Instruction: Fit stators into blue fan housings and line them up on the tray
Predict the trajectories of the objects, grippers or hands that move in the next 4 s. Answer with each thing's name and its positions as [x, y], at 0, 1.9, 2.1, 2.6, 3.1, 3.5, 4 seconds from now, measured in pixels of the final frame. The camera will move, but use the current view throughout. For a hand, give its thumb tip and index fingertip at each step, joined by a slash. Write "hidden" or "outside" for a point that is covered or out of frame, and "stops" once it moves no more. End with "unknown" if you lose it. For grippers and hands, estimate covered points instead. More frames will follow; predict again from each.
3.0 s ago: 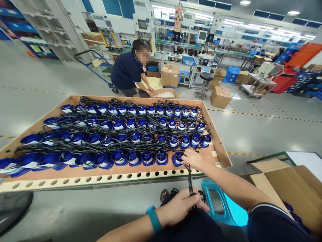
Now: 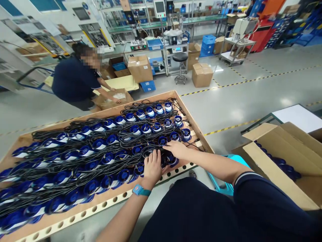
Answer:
left hand: [166, 163]/[158, 151] [157, 191]/[144, 179] [135, 234]/[116, 229] outside unknown
right hand: [169, 150]/[163, 149] [175, 168]/[176, 165] unknown

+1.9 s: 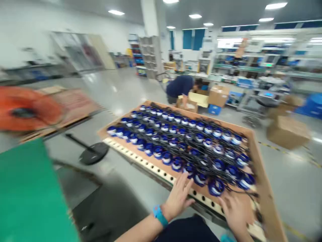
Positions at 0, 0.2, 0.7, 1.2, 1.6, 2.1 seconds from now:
left hand: [191, 200]/[193, 180] [156, 212]/[151, 191] [112, 229]/[101, 227] unknown

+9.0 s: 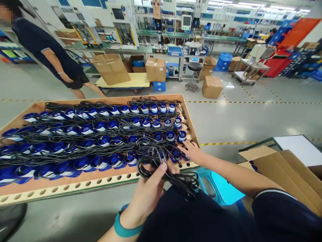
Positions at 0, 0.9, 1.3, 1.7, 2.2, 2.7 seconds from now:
left hand: [166, 165]/[170, 170] [155, 129]/[159, 133] [189, 161]/[178, 147] [181, 160]/[175, 152] [172, 154]/[160, 141] [173, 154]/[159, 143]
right hand: [188, 156]/[179, 147] [178, 135]/[182, 134] [164, 138]/[161, 136] [168, 145]/[164, 140] [179, 146]/[177, 144] [177, 139]/[176, 141]

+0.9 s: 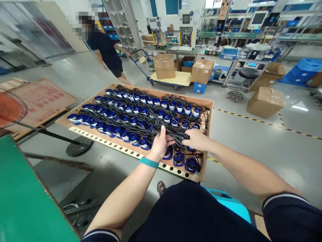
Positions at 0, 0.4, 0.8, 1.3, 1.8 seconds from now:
left hand: [165, 127]/[169, 132] [190, 172]/[184, 153] [181, 167]/[179, 156] [176, 156]/[170, 140] [177, 157]/[169, 140]
right hand: [184, 142]/[188, 142] [172, 138]/[171, 135] [175, 146]/[174, 141] [185, 152]/[185, 149] [186, 145]/[185, 147]

